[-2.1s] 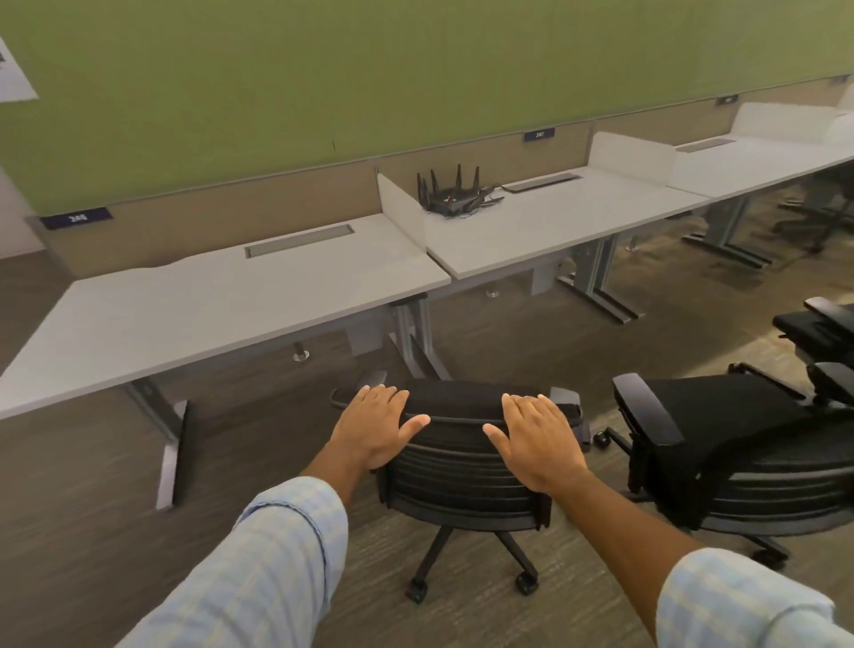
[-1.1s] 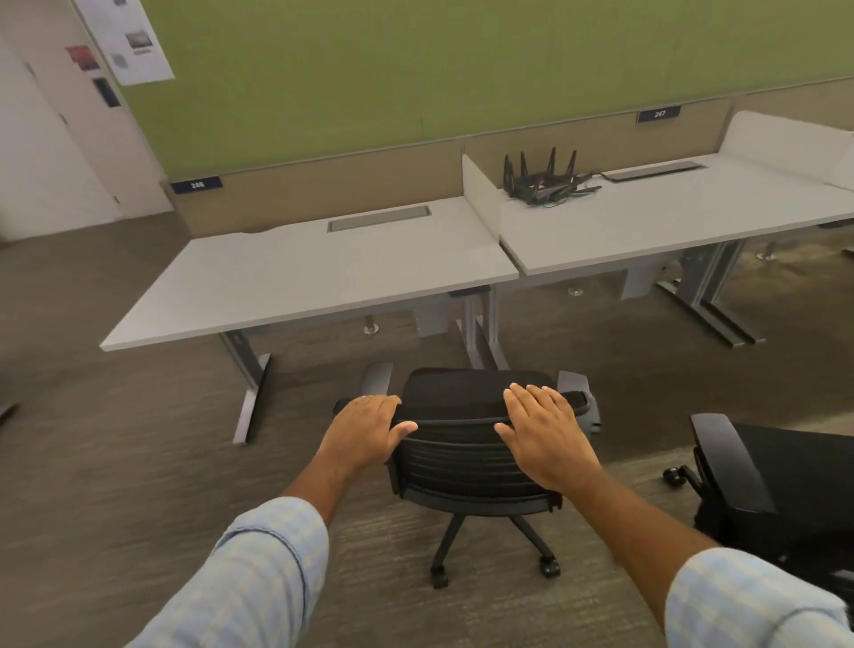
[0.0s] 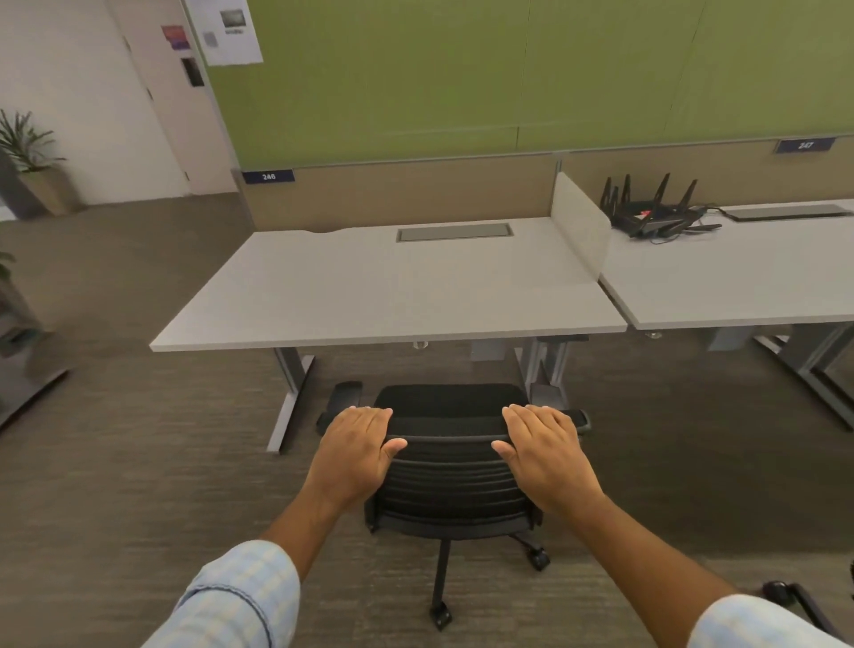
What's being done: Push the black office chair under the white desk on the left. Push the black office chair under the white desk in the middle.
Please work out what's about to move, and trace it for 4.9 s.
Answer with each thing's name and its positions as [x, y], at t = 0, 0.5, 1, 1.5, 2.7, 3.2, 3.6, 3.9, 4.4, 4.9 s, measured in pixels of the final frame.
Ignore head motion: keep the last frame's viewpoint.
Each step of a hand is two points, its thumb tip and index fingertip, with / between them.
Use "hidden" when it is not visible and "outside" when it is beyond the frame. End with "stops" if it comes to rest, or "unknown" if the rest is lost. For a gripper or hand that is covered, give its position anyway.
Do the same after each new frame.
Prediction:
black office chair: [451, 468] [415, 427] [405, 408] [403, 394] [477, 403] stops
left hand: [401, 435]/[385, 415] [363, 375]/[352, 368] [355, 348]/[347, 337] [352, 333]/[342, 323] [430, 392]/[416, 356] [594, 471]/[577, 413] outside outside unknown
right hand: [495, 436]/[506, 414] [440, 377]/[455, 360] [426, 341]/[440, 333] [418, 323]/[431, 319] [469, 407]/[500, 374] [639, 502]/[690, 470] outside outside unknown

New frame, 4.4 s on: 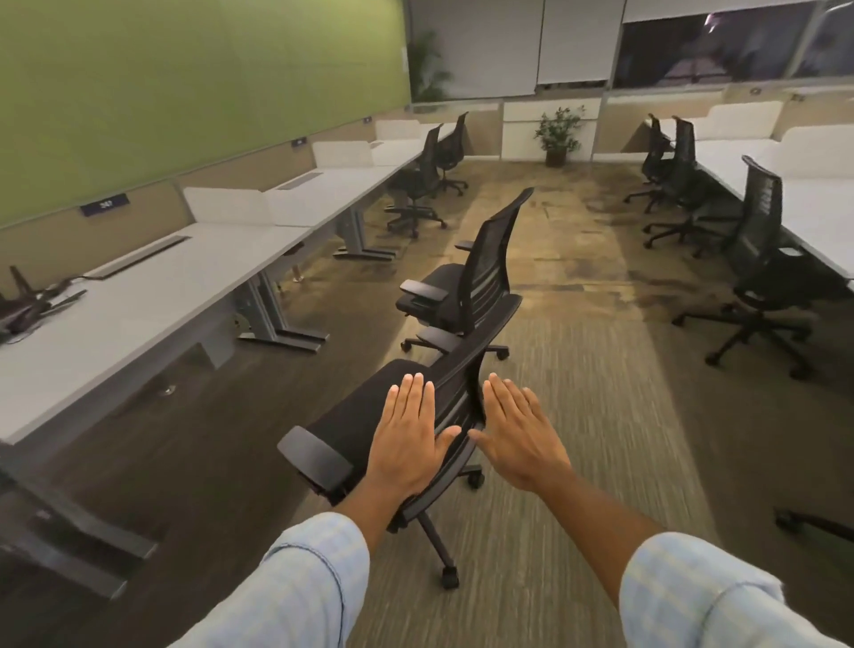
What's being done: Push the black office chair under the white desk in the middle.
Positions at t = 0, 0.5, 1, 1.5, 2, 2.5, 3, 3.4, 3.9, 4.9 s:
black office chair: [414, 428] [414, 428] [408, 433] [405, 432] [382, 403] [353, 376] [318, 363] [291, 353] [252, 348] [228, 342]
left hand: [458, 419]/[428, 383] [458, 394]/[434, 375] [443, 384]/[425, 373] [437, 366]/[419, 354] [396, 334]/[378, 327] [355, 306]/[339, 302] [316, 291]/[301, 290] [290, 276]/[273, 280] [241, 268]/[227, 271] [201, 272]/[185, 272]
right hand: [474, 421]/[491, 379] [478, 377]/[484, 343] [485, 346]/[473, 326] [475, 333]/[464, 318] [434, 304]/[425, 299] [388, 281]/[379, 274] [346, 266]/[340, 264] [316, 254]/[308, 254] [269, 252]/[266, 253] [235, 255]/[229, 247]

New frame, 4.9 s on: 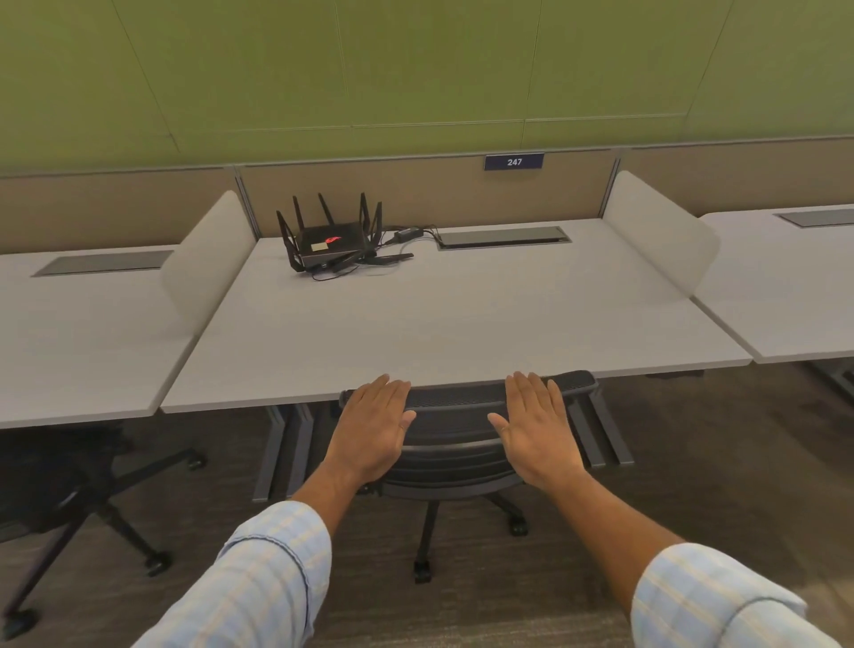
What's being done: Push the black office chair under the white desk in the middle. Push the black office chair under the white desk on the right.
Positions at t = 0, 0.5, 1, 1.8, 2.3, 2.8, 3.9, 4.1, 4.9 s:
black office chair: [451, 441] [443, 414] stops
left hand: [410, 413]/[403, 385] [442, 489]/[416, 433] outside/[542, 614] outside unknown
right hand: [493, 413]/[513, 377] [533, 495]/[555, 439] outside/[727, 636] unknown

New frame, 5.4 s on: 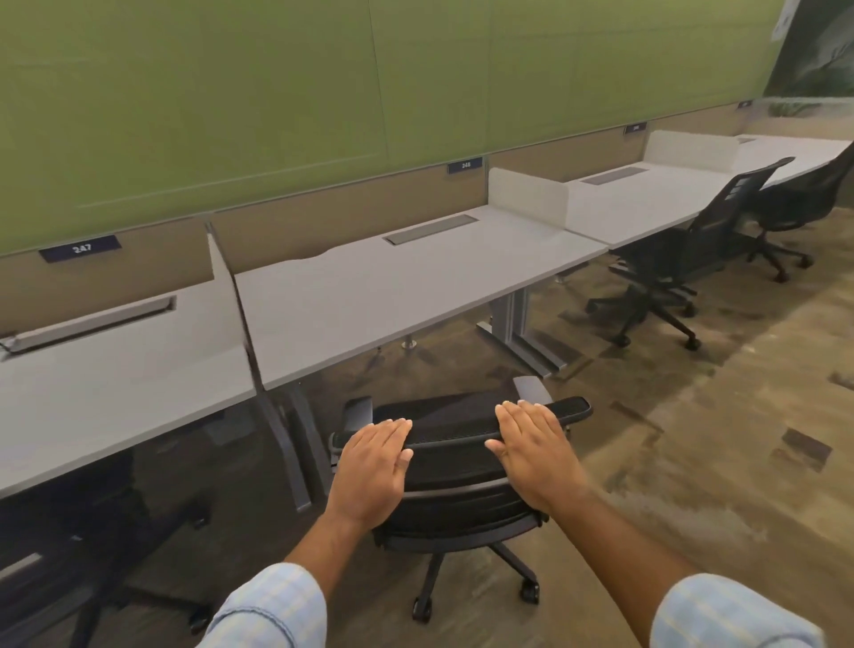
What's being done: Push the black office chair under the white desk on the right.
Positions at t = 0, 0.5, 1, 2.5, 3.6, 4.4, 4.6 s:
black office chair: [456, 474] [466, 415] [475, 377] [481, 338] [453, 363] stops
left hand: [407, 449]/[409, 420] [434, 368]/[432, 352] [456, 322]/[451, 312] [481, 275]/[471, 270] [462, 317]/[436, 297] [269, 508]/[210, 499] [193, 582]/[116, 584]
right hand: [490, 439]/[500, 410] [500, 359]/[506, 344] [509, 311]/[511, 300] [518, 262]/[511, 255] [481, 296]/[484, 272] [294, 468]/[285, 422] [225, 528]/[212, 475]

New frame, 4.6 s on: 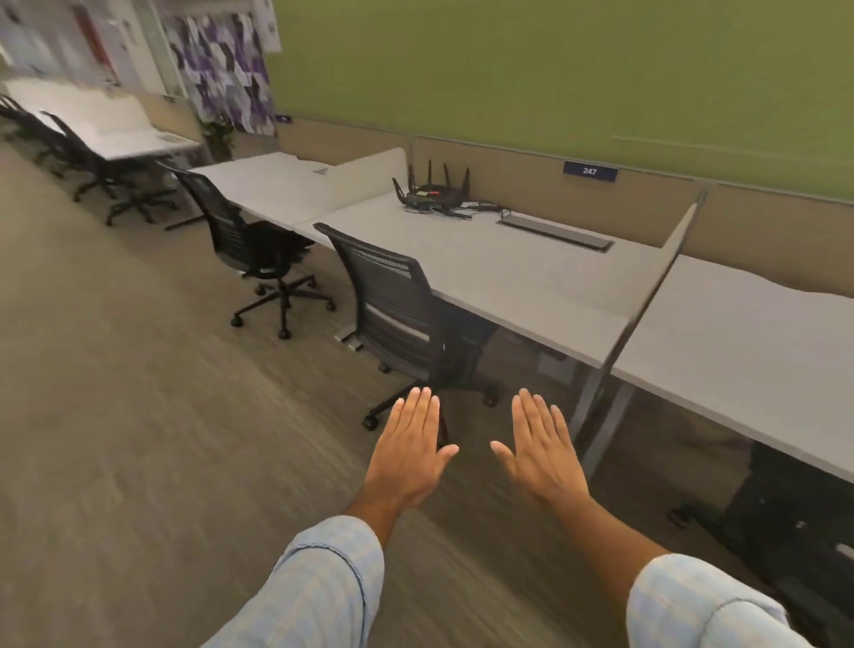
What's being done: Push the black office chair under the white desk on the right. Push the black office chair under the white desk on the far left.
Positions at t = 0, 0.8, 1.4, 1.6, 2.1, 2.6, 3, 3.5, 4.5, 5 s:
black office chair: [400, 314] [400, 314] [400, 314] [400, 314] [408, 335] [417, 335] [418, 335] [419, 332] [482, 351] [482, 351]
left hand: [454, 446]/[431, 399] [326, 324]/[306, 297] [328, 272]/[317, 252] [335, 251]/[329, 234] [344, 242]/[349, 228] [350, 241]/[356, 232] [349, 240]/[356, 234] [348, 242]/[354, 230] [242, 262]/[250, 243] [183, 249]/[188, 232]
right hand: [494, 440]/[518, 398] [355, 322]/[371, 294] [350, 277]/[368, 254] [357, 265]/[379, 244] [375, 254]/[396, 246] [381, 251]/[403, 249] [382, 251]/[403, 251] [373, 251]/[400, 245] [266, 265]/[293, 250] [204, 249]/[232, 236]

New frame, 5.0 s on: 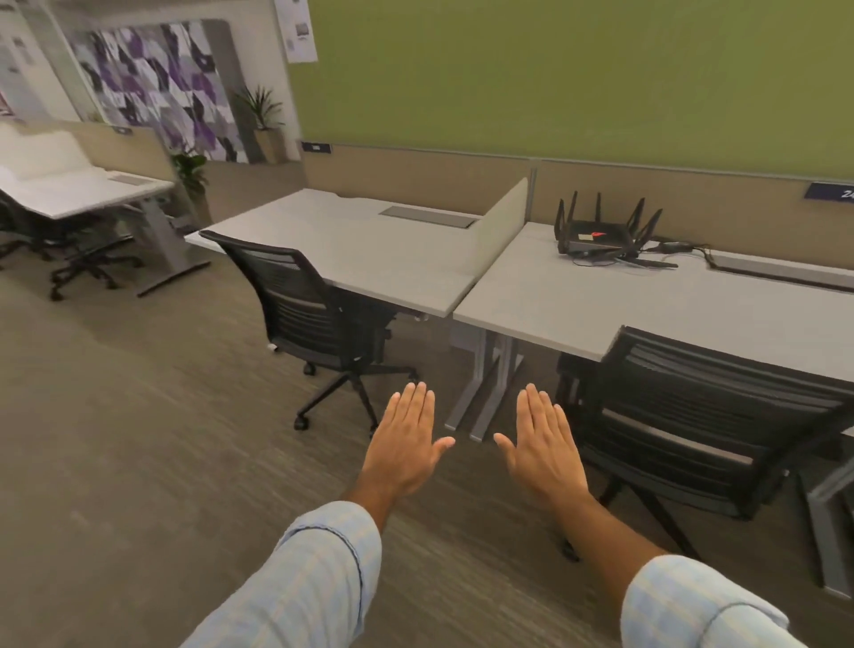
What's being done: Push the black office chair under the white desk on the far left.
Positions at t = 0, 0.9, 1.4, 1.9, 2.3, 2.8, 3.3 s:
left hand: [451, 438]/[427, 391] [259, 338]/[245, 312] [242, 278]/[231, 259] [242, 249]/[233, 231] [233, 240]/[241, 235] stops
right hand: [497, 432]/[525, 392] [295, 333]/[321, 309] [282, 277]/[305, 259] [261, 251]/[278, 231] [270, 248]/[290, 246] stops

